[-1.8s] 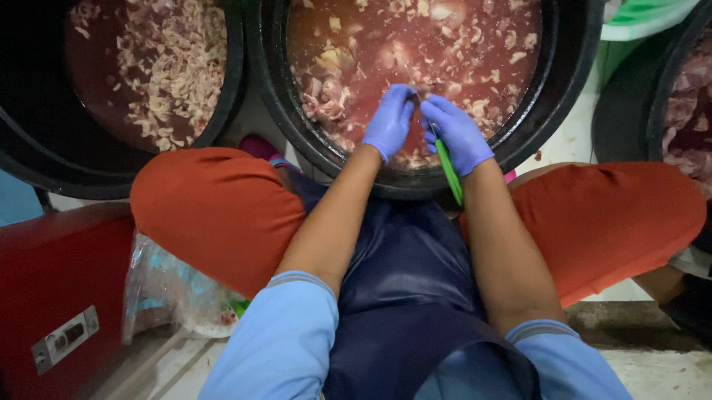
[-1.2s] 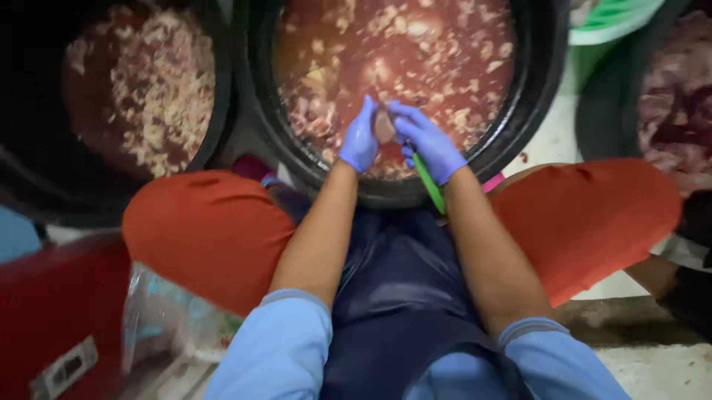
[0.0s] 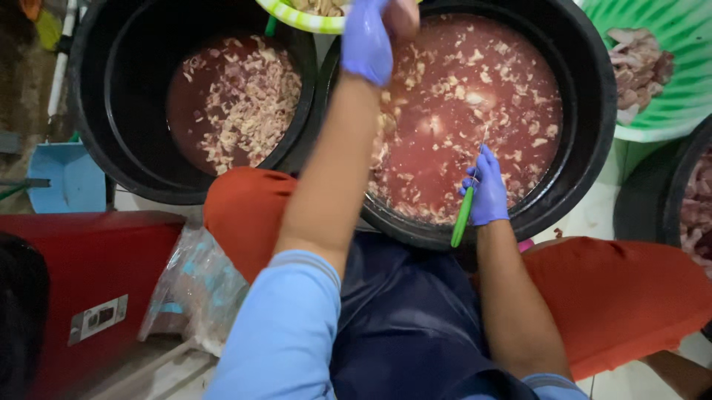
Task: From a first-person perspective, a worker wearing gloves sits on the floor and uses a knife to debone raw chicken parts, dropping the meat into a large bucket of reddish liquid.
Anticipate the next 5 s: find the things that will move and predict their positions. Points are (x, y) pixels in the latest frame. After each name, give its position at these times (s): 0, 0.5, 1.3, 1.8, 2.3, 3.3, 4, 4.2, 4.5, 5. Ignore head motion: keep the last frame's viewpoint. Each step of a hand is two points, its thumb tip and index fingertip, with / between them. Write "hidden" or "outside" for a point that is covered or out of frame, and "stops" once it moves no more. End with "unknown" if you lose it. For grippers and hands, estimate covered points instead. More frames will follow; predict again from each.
green-handled knife: (474, 181) (471, 183) (474, 183) (470, 183) (469, 180) (524, 172) (485, 190) (471, 186) (477, 182) (467, 185)
raw chicken drumstick: hidden hidden hidden (413, 146) (440, 154) (488, 142) hidden hidden hidden hidden
raw chicken drumstick: hidden hidden hidden hidden hidden (411, 172) (427, 154) (445, 143) (446, 147) (435, 165)
left hand: (398, 8)/outside (395, 134)/(377, 113) (397, 175)/(404, 156) (409, 124)/(418, 136) (448, 152)/(444, 138) (395, 146)/(401, 160) (434, 168)/(428, 140) (455, 165)/(445, 128) (456, 158)/(450, 136) (421, 136)/(430, 140)
right hand: (481, 160)/(484, 149) (478, 157)/(481, 148) (483, 158)/(484, 149) (478, 155)/(475, 152) (455, 167)/(458, 166) (517, 150)/(514, 156) (471, 169)/(471, 159) (453, 173)/(458, 163) (458, 171)/(464, 169) (446, 178)/(453, 175)

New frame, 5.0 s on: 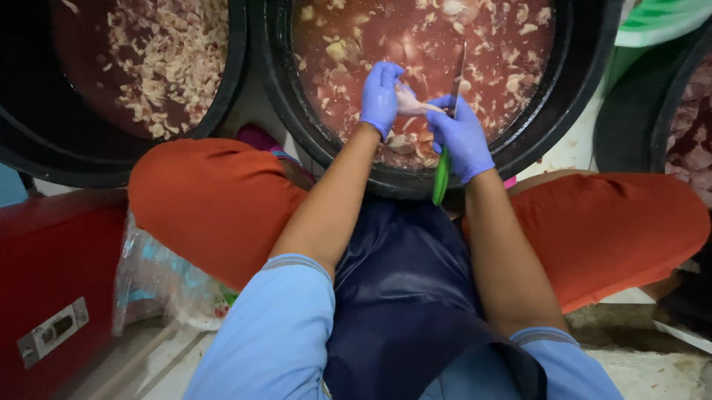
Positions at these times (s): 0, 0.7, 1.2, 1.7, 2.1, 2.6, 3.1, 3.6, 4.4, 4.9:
green-handled knife: (451, 126) (463, 116) (609, 93) (520, 110) (449, 128) (453, 124) (442, 128) (457, 128) (457, 127) (445, 139)
raw chicken piece: hidden hidden hidden (378, 104) (425, 71) (444, 77) (417, 99) (414, 90) (421, 94) (412, 85)
left hand: (392, 67)/(403, 71) (375, 86)/(374, 77) (391, 135)/(389, 108) (379, 115)/(371, 98) (420, 93)/(425, 58) (416, 116)/(425, 86) (418, 79)/(429, 73) (418, 96)/(429, 92) (413, 115)/(429, 94) (410, 102)/(423, 81)
right hand: (425, 120)/(433, 115) (438, 120)/(444, 103) (610, 51)/(666, 23) (509, 85)/(507, 62) (450, 97)/(447, 72) (456, 97)/(458, 93) (437, 102)/(422, 89) (451, 101)/(441, 81) (449, 100)/(443, 84) (435, 116)/(423, 99)

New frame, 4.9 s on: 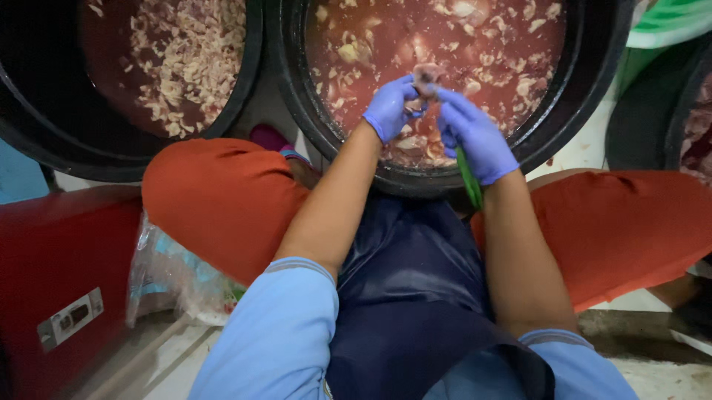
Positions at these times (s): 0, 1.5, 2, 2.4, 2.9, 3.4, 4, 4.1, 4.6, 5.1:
green-handled knife: (455, 138) (457, 130) (430, 135) (433, 130) (453, 129) (445, 126) (436, 115) (435, 116) (437, 126) (435, 125)
raw chicken piece: (423, 87) (404, 72) (410, 78) (415, 83) (405, 85) (405, 88) (417, 94) (415, 96) (419, 93) (403, 91)
left hand: (420, 103)/(434, 83) (409, 77)/(413, 47) (414, 71)/(437, 71) (425, 83)/(435, 76) (426, 95)/(423, 94) (413, 100)/(417, 94) (419, 103)/(429, 97) (416, 111)/(427, 97) (424, 94)/(421, 109) (408, 93)/(407, 104)
right hand: (445, 115)/(434, 98) (467, 98)/(454, 117) (425, 107)/(425, 86) (431, 102)/(434, 84) (459, 100)/(444, 112) (441, 102)/(437, 78) (422, 118)/(428, 85) (422, 116)/(426, 86) (444, 100)/(443, 83) (432, 105)/(431, 95)

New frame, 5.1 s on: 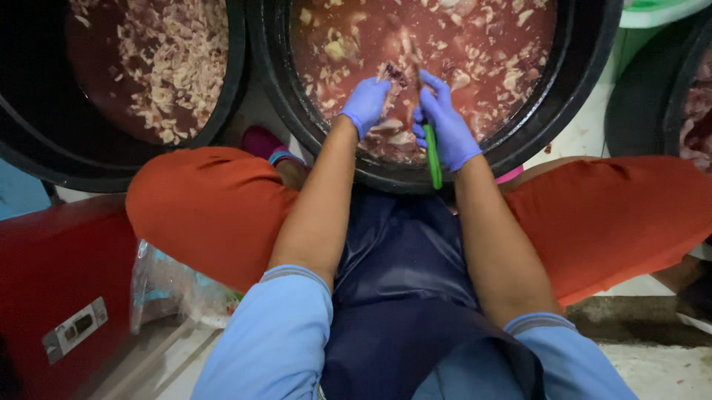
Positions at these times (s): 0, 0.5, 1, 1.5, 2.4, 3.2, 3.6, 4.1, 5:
green-handled knife: (426, 119) (435, 106) (412, 114) (419, 109) (472, 99) outside (650, 11) (485, 85) (458, 95)
raw chicken piece: (393, 84) (403, 92) (401, 88) (401, 84) (447, 81) hidden hidden hidden hidden
left hand: (398, 87)/(398, 97) (402, 105)/(401, 107) (398, 100)/(402, 107) (408, 96)/(405, 101) (444, 99)/(441, 104) (400, 143)/(407, 129) (376, 111)/(378, 85) (422, 69)/(425, 42) (434, 72)/(432, 55)
right hand: (422, 99)/(421, 88) (426, 94)/(428, 76) (405, 110)/(414, 83) (415, 98)/(415, 79) (434, 94)/(449, 85) (679, 1)/(693, 9) (617, 22)/(639, 24) (462, 87)/(455, 47) (437, 84)/(438, 51)

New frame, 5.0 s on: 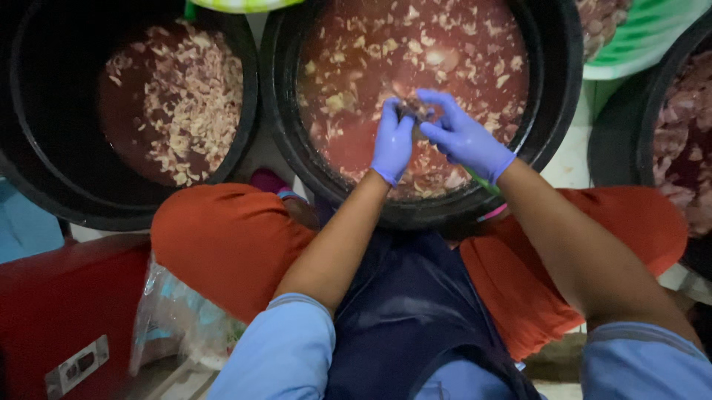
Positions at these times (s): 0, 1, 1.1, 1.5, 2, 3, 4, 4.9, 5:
green-handled knife: (443, 141) (440, 136) (440, 133) (436, 120) (466, 109) (459, 133) (437, 138) (457, 139) (458, 137)
raw chicken piece: (409, 113) (417, 120) (418, 118) (414, 130) (424, 124) (402, 99) (407, 107) (418, 123) (402, 114)
left hand: (422, 122)/(419, 107) (419, 118)/(422, 107) (420, 119)/(421, 107) (420, 116)/(425, 108) (425, 114)/(425, 110) (399, 104)/(397, 91) (408, 111)/(402, 101) (417, 128)/(410, 118) (409, 123)/(402, 113)
right hand: (424, 132)/(423, 105) (426, 130)/(426, 106) (427, 128)/(428, 108) (419, 131)/(417, 108) (458, 93)/(454, 72) (440, 132)/(444, 125) (422, 131)/(419, 110) (453, 115)/(454, 104) (454, 118)/(451, 106)

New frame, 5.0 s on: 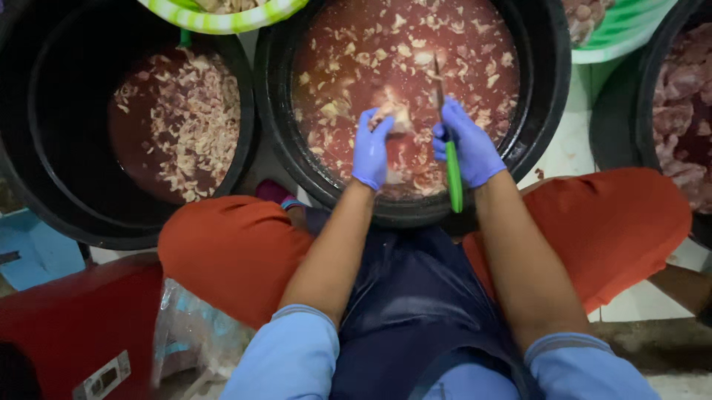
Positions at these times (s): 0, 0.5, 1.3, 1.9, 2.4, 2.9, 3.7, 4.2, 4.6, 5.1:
green-handled knife: (447, 133) (412, 162) (412, 148) (415, 153) (422, 161) (405, 155) (400, 163) (389, 168) (394, 163) (413, 165)
raw chicken piece: (392, 117) (391, 124) (383, 125) (390, 131) (376, 128) (373, 133) (367, 139) stops
left hand: (399, 124)/(392, 116) (396, 130)/(385, 127) (385, 135)/(376, 121) (401, 141)/(394, 128) (379, 139)/(374, 121) (369, 150)/(372, 141) (380, 141)/(368, 122) (372, 151)/(375, 129) (368, 151)/(376, 132) (370, 146)/(375, 129)
right hand: (441, 115)/(438, 104) (401, 143)/(405, 128) (406, 139)/(403, 121) (403, 137)/(403, 125) (411, 138)/(407, 155) (402, 135)/(391, 156) (392, 143)/(391, 166) (376, 162)/(378, 130) (381, 156)/(378, 137) (402, 144)/(397, 154)

